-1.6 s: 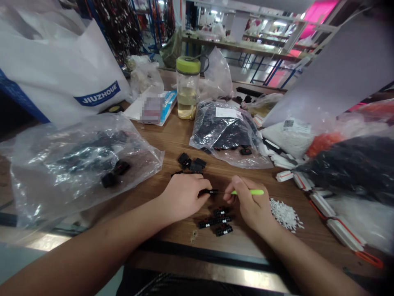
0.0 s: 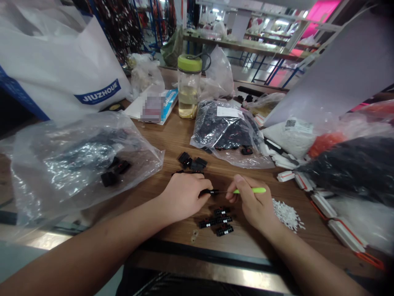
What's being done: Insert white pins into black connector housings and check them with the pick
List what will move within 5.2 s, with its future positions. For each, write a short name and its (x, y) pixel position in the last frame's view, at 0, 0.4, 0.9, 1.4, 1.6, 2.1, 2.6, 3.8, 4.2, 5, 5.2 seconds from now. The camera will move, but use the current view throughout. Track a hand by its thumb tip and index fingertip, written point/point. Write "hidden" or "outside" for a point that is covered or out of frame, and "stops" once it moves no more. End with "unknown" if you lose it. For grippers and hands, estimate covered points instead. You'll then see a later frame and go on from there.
green-handled pick: (247, 191) (259, 192) (255, 191) (251, 188) (255, 190) (250, 192) (249, 191) (247, 196) (252, 198) (266, 191) (256, 191)
black connector housing: (209, 192) (207, 193) (198, 174) (198, 174) (198, 174) (198, 174) (198, 174) (198, 174) hidden hidden hidden
black connector housing: (222, 211) (222, 211) (220, 209) (213, 196) (212, 194) (212, 194) (212, 194) (212, 194) (210, 193) hidden hidden
black connector housing: (207, 224) (207, 224) (207, 224) (207, 224) (207, 224) (207, 224) (207, 224) (207, 224) (207, 224) (206, 188) (211, 190)
left hand: (208, 192)/(209, 192) (202, 193)/(203, 193) (219, 216)/(219, 209) (214, 200)/(213, 197) (213, 197)/(210, 194) (213, 196)/(209, 194) (212, 196)/(209, 195) (212, 197)/(210, 194) (209, 195)/(206, 194) (203, 190)/(203, 191) (208, 191)/(210, 190)
right hand: (234, 175)/(229, 194) (245, 175)/(237, 195) (238, 182)/(243, 204) (238, 173)/(233, 192) (240, 174)/(235, 195) (237, 176)/(232, 197) (237, 175)/(232, 196) (233, 184)/(229, 202) (237, 183)/(232, 202) (255, 174)/(242, 191) (245, 175)/(237, 194)

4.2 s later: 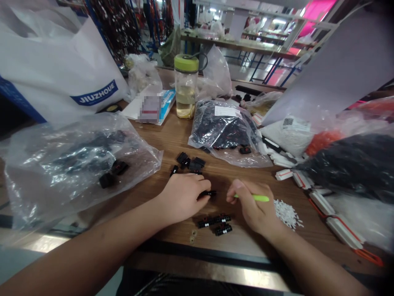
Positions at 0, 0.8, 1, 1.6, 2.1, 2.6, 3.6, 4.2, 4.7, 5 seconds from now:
green-handled pick: (250, 197) (264, 190) (254, 190) (248, 192) (245, 192) (247, 190) (247, 193) (247, 193) (241, 194) (255, 194)
black connector housing: (206, 223) (204, 188) (209, 190) (209, 190) (210, 190) (210, 190) (211, 192) (211, 193) (211, 193) (204, 188)
left hand: (207, 195)/(204, 194) (202, 190)/(201, 191) (207, 191)/(208, 189) (209, 192)/(212, 191) (209, 192)/(211, 192) (209, 193)/(211, 193) (209, 195)/(214, 194) (209, 195)/(213, 195) (209, 196)/(212, 196) (200, 189)/(201, 189)
right hand: (235, 182)/(230, 201) (252, 173)/(240, 190) (243, 174)/(235, 194) (237, 177)/(230, 195) (233, 178)/(229, 196) (235, 175)/(230, 194) (235, 179)/(229, 198) (235, 178)/(229, 198) (226, 182)/(225, 199) (241, 178)/(233, 196)

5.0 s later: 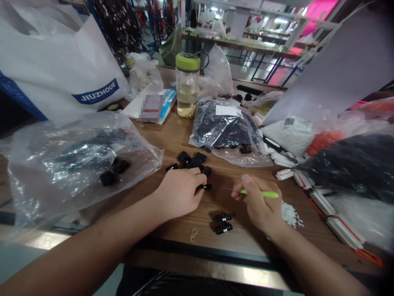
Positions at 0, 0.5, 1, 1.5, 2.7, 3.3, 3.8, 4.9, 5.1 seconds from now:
green-handled pick: (256, 193) (263, 191) (251, 191) (249, 192) (247, 193) (262, 190) (269, 188) (249, 193) (248, 193)
black connector housing: (223, 217) (221, 219) (212, 191) (212, 192) (212, 192) (203, 191) (198, 174) stops
black connector housing: (224, 229) (224, 229) (224, 229) (224, 229) (224, 229) (224, 229) (215, 197) (212, 192) (212, 192)
left hand: (201, 188)/(202, 188) (221, 224)/(230, 220) (210, 195)/(211, 194) (209, 195)/(212, 195) (209, 195)/(213, 196) (204, 192)/(200, 191) (215, 201)/(215, 201) (210, 195)/(209, 196) (209, 195)/(209, 196)
right hand: (242, 177)/(234, 195) (253, 174)/(241, 191) (237, 175)/(232, 195) (237, 178)/(231, 196) (234, 180)/(230, 199) (251, 173)/(240, 191) (260, 170)/(246, 185) (236, 178)/(230, 197) (234, 179)/(230, 198)

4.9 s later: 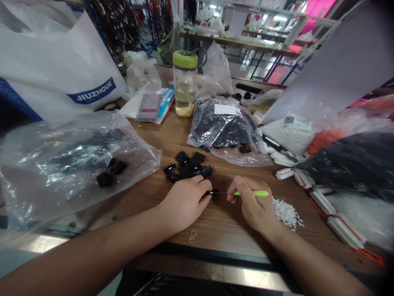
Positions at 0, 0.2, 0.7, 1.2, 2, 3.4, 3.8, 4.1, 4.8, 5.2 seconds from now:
green-handled pick: (249, 193) (247, 193) (251, 196) (247, 196) (246, 184) hidden hidden hidden hidden hidden
handful of black connector housings: (187, 165) (187, 165) (187, 165) (187, 165) (192, 168) (164, 166) (112, 153) (115, 167) stops
small bunch of black connector housings: hidden hidden hidden hidden hidden (170, 190) (170, 190) (169, 189) (133, 163) (128, 173)
left hand: (209, 195)/(208, 197) (208, 195)/(208, 196) (208, 196)/(210, 195) (207, 196)/(210, 195) (199, 172)/(197, 160) (170, 165)/(175, 160) (127, 161)/(129, 156) (163, 176)/(158, 169) (142, 170)/(142, 160) (225, 172)/(212, 157)
right hand: (235, 178)/(229, 197) (233, 179)/(229, 198) (235, 182)/(228, 200) (233, 182)/(228, 201) (244, 179)/(235, 177) (249, 173)/(242, 171) (246, 174)/(240, 172) (243, 173)/(240, 173) stops

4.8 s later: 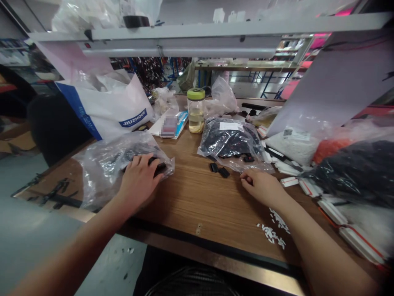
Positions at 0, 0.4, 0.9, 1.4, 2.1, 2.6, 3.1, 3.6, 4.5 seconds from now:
small bunch of black connector housings: (158, 167) (153, 174) (153, 174) hidden hidden hidden hidden hidden hidden
pair of black connector housings: (219, 170) (220, 171) (203, 186) hidden hidden hidden hidden hidden hidden
handful of black and red connector housings: hidden hidden hidden hidden hidden hidden (237, 153) (237, 157) (237, 175)
left hand: (163, 173)/(163, 166) (228, 177)/(218, 165) (206, 191)/(208, 180) (200, 186)/(204, 184) (245, 162)/(243, 155) (241, 164)/(239, 158) (241, 153)/(235, 138) (244, 152)/(241, 143) (244, 169)/(249, 166)
right hand: (245, 180)/(243, 180) (245, 180)/(243, 180) (244, 180)/(243, 180) (256, 179)/(251, 179) (284, 185)/(276, 181) (301, 170)/(295, 168) (286, 175)/(280, 173) (281, 176)/(277, 175) (263, 178)/(259, 175)

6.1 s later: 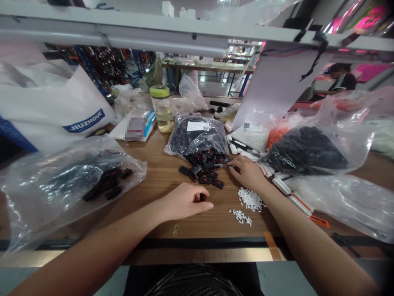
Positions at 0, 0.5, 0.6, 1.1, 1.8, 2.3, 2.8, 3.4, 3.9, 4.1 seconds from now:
black connector housing: (202, 197) (201, 197) (202, 195) (203, 198) (203, 201) (202, 199) (205, 202) (204, 207) stops
left hand: (210, 207)/(210, 201) (204, 201)/(208, 197) (204, 199)/(207, 195) (206, 202)/(209, 198) (205, 204)/(210, 198) (206, 201)/(209, 197) (208, 204)/(209, 201) (208, 210)/(208, 207) stops
right hand: (231, 167)/(228, 166) (230, 167)/(228, 166) (230, 167)/(228, 166) (236, 168)/(231, 165) (248, 164)/(244, 159) (257, 162)/(254, 156) (251, 166)/(249, 169) (233, 207)/(235, 214) (231, 204)/(237, 213) (234, 200)/(237, 208)

